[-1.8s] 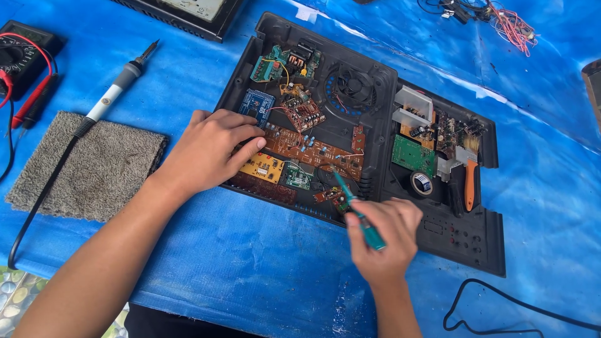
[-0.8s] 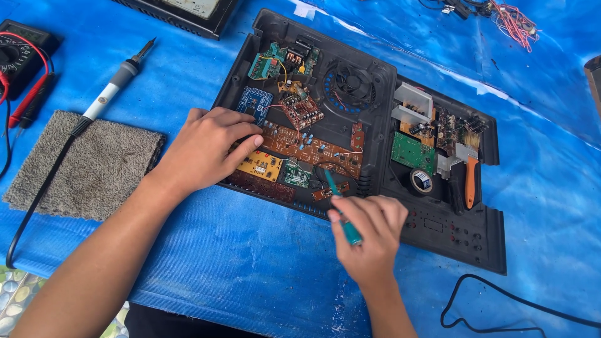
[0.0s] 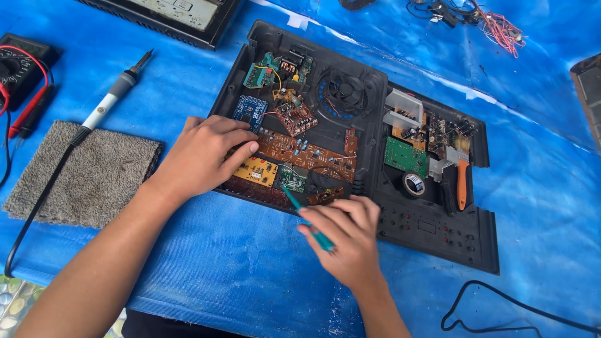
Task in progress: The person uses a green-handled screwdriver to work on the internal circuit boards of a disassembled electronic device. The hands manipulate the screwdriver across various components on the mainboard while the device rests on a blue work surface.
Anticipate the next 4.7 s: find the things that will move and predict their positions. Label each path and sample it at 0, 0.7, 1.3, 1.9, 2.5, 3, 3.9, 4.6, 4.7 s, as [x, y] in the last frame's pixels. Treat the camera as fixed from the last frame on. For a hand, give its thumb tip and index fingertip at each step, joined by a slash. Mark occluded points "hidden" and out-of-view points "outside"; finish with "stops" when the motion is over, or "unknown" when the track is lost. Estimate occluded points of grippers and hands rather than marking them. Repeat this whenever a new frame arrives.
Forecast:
green-handled screwdriver: [309, 220] [355, 206] [357, 207] [363, 205] [363, 205] [356, 211] [359, 208] [359, 207] [351, 205]
left hand: [255, 149]/[254, 142] [277, 182]/[271, 173] [278, 193]/[275, 185] [281, 196]/[277, 182] [282, 199]/[277, 185] [281, 201]/[276, 186] [281, 198]/[277, 185] [282, 200]/[276, 184] [282, 203]/[276, 184]
right hand: [298, 225]/[301, 212] [346, 206]/[346, 199] [347, 208]/[348, 201] [353, 210]/[358, 200] [355, 211]/[357, 201] [348, 211]/[348, 204] [351, 211]/[353, 203] [350, 210]/[351, 203] [342, 209]/[343, 200]

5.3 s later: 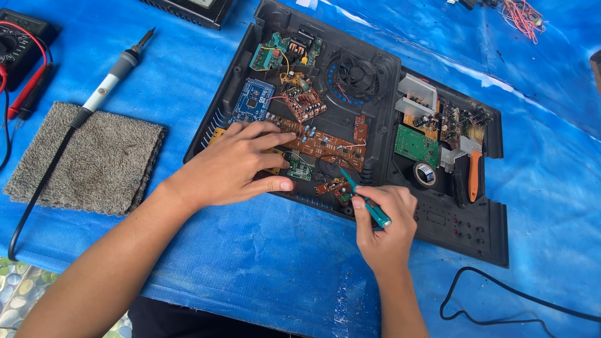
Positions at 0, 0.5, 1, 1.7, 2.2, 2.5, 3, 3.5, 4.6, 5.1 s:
left hand: [290, 192]/[282, 171] [290, 192]/[283, 172] [292, 194]/[281, 172] [292, 188]/[280, 172] [290, 187]/[292, 158] [290, 181]/[283, 172] [292, 183]/[277, 171] [292, 183]/[297, 153] [300, 186]/[283, 172] [299, 186]/[279, 174]

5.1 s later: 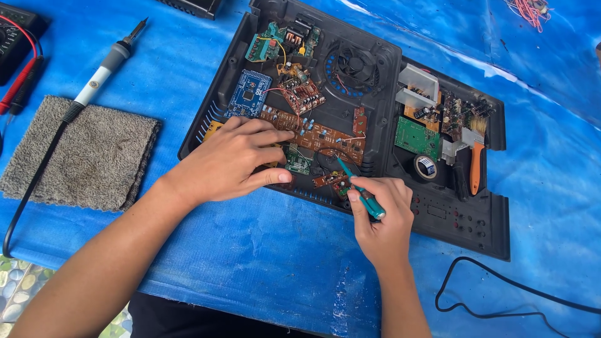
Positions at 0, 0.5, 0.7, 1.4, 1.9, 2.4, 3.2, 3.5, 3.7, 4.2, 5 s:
green-handled screwdriver: [361, 190] [390, 196] [388, 194] [389, 195] [376, 198] [398, 206] [399, 310] [404, 301] stops
smartphone: hidden hidden hidden hidden hidden hidden [270, 289] [267, 280] [268, 278] [269, 273] [269, 271]
left hand: [297, 181]/[277, 169] [298, 180]/[277, 170] [298, 179]/[276, 170] [299, 178]/[280, 170] [300, 180]/[278, 171] outside/[263, 326] [244, 295]/[231, 267] [255, 296]/[237, 274] [254, 288]/[226, 292] [246, 286]/[239, 269] [250, 284]/[245, 266]
right hand: [353, 188]/[351, 183] [387, 187]/[381, 190] [384, 184]/[379, 187] [385, 187]/[380, 188] [372, 192]/[368, 191] [394, 203]/[389, 195] [396, 308]/[390, 291] [401, 305]/[397, 284] [403, 305]/[399, 284] stops

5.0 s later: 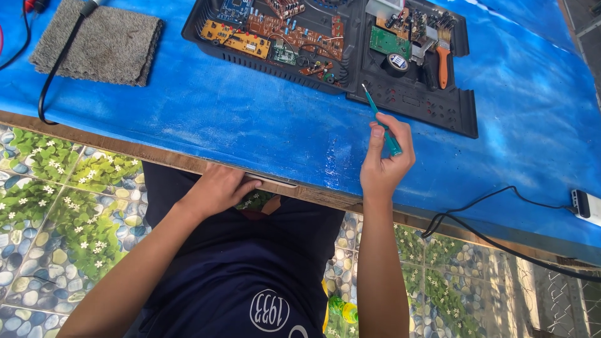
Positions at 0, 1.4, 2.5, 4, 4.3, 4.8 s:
green-handled screwdriver: [382, 124] [397, 19] [338, 40] [349, 33] [349, 34] [342, 33]
left hand: [254, 188]/[248, 177] outside [295, 22]/[299, 21] [281, 14]/[284, 10] [283, 15]/[285, 15] [285, 29]/[284, 37]
right hand: [381, 126]/[376, 115] [389, 18]/[394, 9] [330, 50]/[335, 31] [349, 44]/[351, 29] [343, 45]/[349, 32] [340, 46]/[344, 32]

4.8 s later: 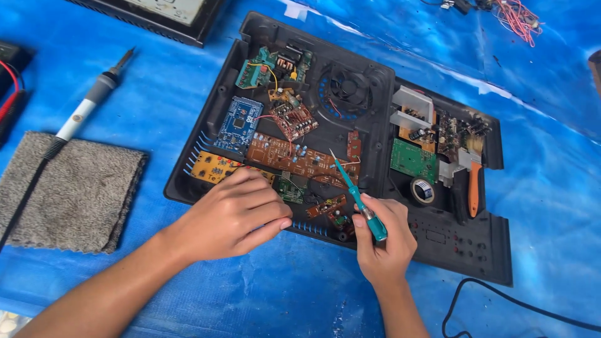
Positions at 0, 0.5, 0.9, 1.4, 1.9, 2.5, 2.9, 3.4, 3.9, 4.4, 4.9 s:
green-handled screwdriver: [360, 200] [368, 202] [369, 205] [371, 209] [367, 215] [369, 213] [369, 214] [365, 216] [358, 217] [361, 215] [363, 213]
left hand: [289, 223]/[287, 219] [289, 224]/[283, 221] [291, 224]/[283, 222] [290, 226]/[283, 223] [292, 227]/[282, 223] [291, 228]/[281, 226] stops
right hand: [356, 217]/[363, 199] [362, 216]/[370, 203] [362, 219]/[364, 207] [368, 223]/[371, 208] [366, 225]/[368, 211] [366, 222]/[382, 210] [365, 221]/[368, 204] [357, 224]/[369, 212] [350, 226]/[366, 215] [359, 222]/[360, 206] [361, 221]/[364, 204]

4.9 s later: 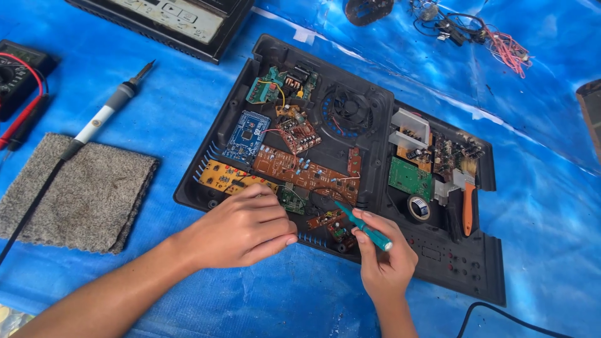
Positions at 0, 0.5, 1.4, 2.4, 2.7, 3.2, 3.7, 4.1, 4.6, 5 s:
green-handled screwdriver: [362, 225] [356, 228] [360, 230] [353, 226] [361, 225] [366, 227] [370, 229] [375, 228] [365, 223] [369, 224]
right hand: [360, 233]/[364, 217] [348, 235]/[354, 221] [349, 239]/[361, 224] [352, 232]/[354, 211] [359, 232]/[362, 217] [360, 235]/[365, 219] [366, 235]/[372, 220] [373, 237]/[377, 221] [361, 229]/[365, 213] [364, 231]/[368, 216]

